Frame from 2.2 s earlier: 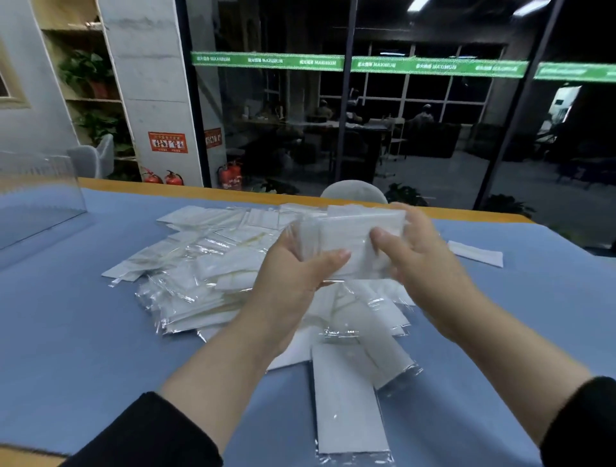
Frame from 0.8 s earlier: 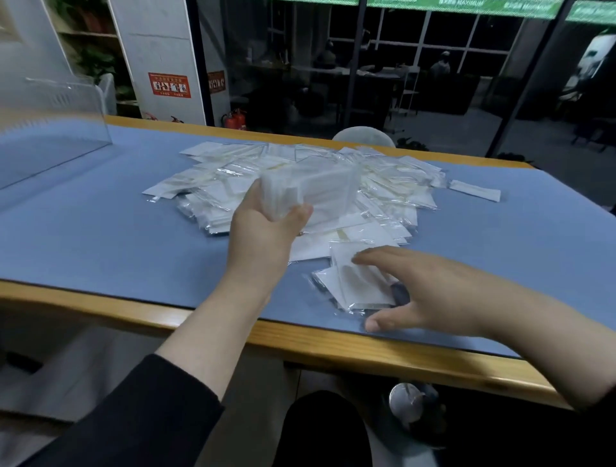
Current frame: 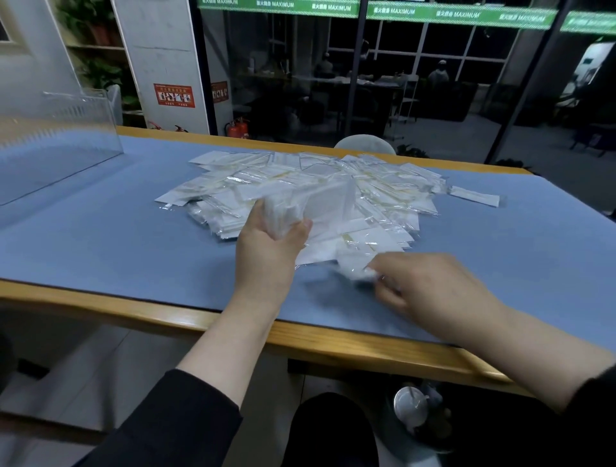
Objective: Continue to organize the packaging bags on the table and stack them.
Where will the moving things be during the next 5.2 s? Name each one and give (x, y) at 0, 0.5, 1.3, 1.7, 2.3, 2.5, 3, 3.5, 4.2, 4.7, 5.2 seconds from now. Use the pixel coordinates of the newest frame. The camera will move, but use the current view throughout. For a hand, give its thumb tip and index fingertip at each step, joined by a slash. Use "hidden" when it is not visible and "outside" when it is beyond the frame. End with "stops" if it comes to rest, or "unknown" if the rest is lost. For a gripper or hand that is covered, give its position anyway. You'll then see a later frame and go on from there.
stack of white packaging bags: (310, 207) (427, 233) (516, 250) (488, 237) (540, 239) (545, 268) (545, 279) (553, 275) (564, 285) (574, 280) outside
white packet in clear wrapper: (358, 260) (482, 217) (566, 249) (609, 211) hidden hidden hidden hidden hidden hidden hidden
left hand: (313, 212)/(287, 199) (389, 227)/(380, 218) (499, 261)/(494, 238) (480, 243)/(470, 225) (535, 252)/(521, 222) (555, 280)/(529, 240) (493, 233)/(501, 254) (508, 225)/(519, 242) (524, 230)/(536, 241) (541, 234)/(535, 220) outside
right hand: (381, 282)/(390, 286) (489, 233)/(465, 231) outside outside (582, 259)/outside (561, 293)/(592, 259) (549, 288)/(585, 230) (553, 286)/(577, 247) (566, 298)/(567, 262) (588, 297)/(597, 271) outside

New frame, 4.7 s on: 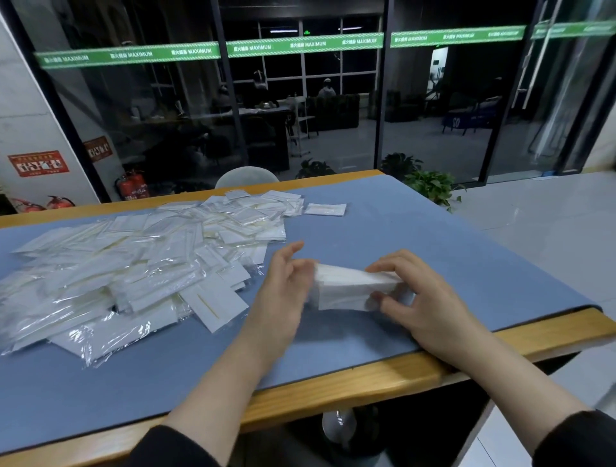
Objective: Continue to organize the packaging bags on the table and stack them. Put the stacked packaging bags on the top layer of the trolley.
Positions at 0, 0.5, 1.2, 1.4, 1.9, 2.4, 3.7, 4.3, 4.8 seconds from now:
stack of white packaging bags: (352, 288) (518, 281) hidden hidden hidden outside hidden outside outside
left hand: (312, 257)/(312, 243) (503, 286)/(492, 255) unknown
right hand: (375, 295)/(366, 275) (549, 305)/(551, 263) unknown

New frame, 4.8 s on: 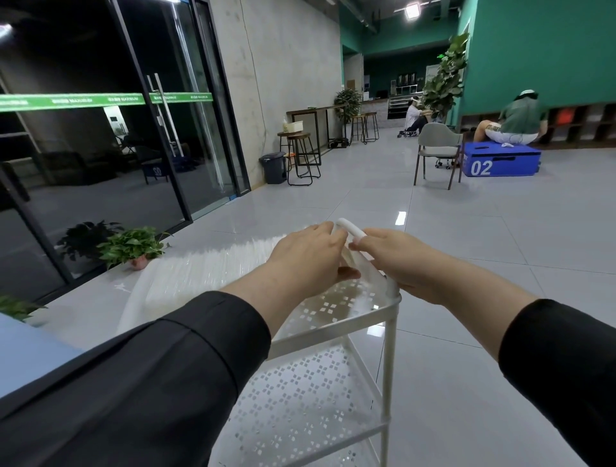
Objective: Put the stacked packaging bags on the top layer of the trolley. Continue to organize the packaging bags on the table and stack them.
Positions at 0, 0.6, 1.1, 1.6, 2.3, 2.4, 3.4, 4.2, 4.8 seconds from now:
stack of white packaging bags: (352, 258) (333, 260) hidden hidden hidden hidden hidden hidden hidden
left hand: (359, 271)/(338, 241) (305, 231)/(285, 216) outside unknown
right hand: (356, 243)/(344, 252) (351, 199)/(347, 189) outside unknown

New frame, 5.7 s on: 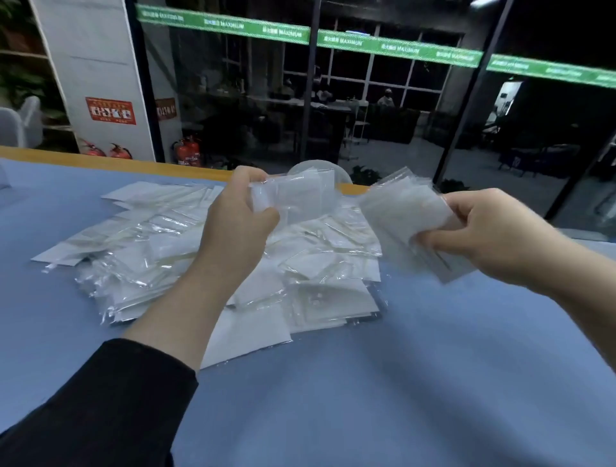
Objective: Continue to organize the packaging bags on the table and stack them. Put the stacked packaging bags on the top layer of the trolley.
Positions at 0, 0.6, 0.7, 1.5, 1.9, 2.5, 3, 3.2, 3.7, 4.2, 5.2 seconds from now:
stack of white packaging bags: (296, 196) (441, 306) (448, 306) (444, 320) (444, 316) (443, 311) (453, 319) (451, 317) outside hidden hidden
left hand: (270, 207)/(270, 179) (423, 238)/(408, 278) (431, 240)/(410, 286) (412, 257)/(421, 268) (393, 240)/(418, 253) (381, 238)/(407, 258) (405, 242)/(428, 270) (415, 236)/(429, 262) (615, 346)/(608, 312) unknown
right hand: (414, 240)/(415, 235) (440, 324)/(469, 252) (439, 322)/(457, 262) (447, 326)/(450, 288) (453, 324)/(459, 300) (454, 317)/(474, 292) (454, 325)/(474, 289) (459, 322)/(470, 306) outside unknown

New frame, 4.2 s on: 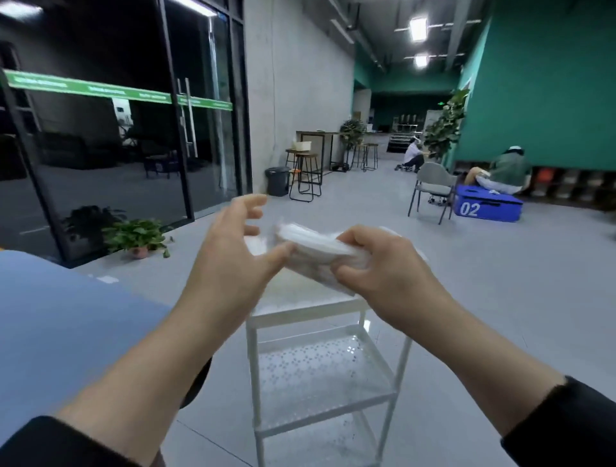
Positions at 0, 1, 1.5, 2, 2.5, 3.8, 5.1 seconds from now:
stack of white packaging bags: (320, 254) (439, 192) (400, 201) (378, 204) (399, 221) (399, 240) (406, 239)
left hand: (297, 246)/(275, 191) (388, 180)/(382, 193) (378, 203)/(378, 206) (353, 202)/(348, 203) (380, 209)/(376, 209) (380, 226)/(378, 228) (401, 248)/(383, 225)
right hand: (336, 265)/(334, 256) (440, 201)/(441, 207) (404, 212)/(398, 206) (390, 217)/(386, 240) (399, 214)/(387, 239) (398, 219)/(397, 243) (400, 235)/(397, 230)

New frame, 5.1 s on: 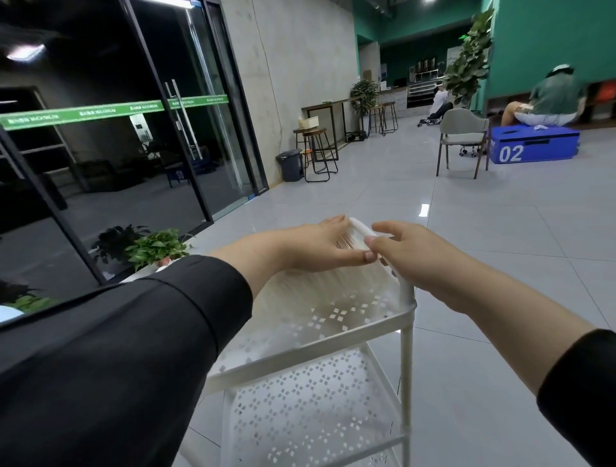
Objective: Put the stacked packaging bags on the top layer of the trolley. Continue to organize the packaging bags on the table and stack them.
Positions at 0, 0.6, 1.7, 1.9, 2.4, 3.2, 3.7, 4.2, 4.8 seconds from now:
stack of white packaging bags: (362, 246) (357, 259) (252, 359) hidden hidden hidden hidden hidden hidden
left hand: (370, 252)/(351, 218) (373, 266)/(339, 212) outside unknown
right hand: (366, 233)/(369, 222) (380, 233)/(367, 242) outside outside unknown

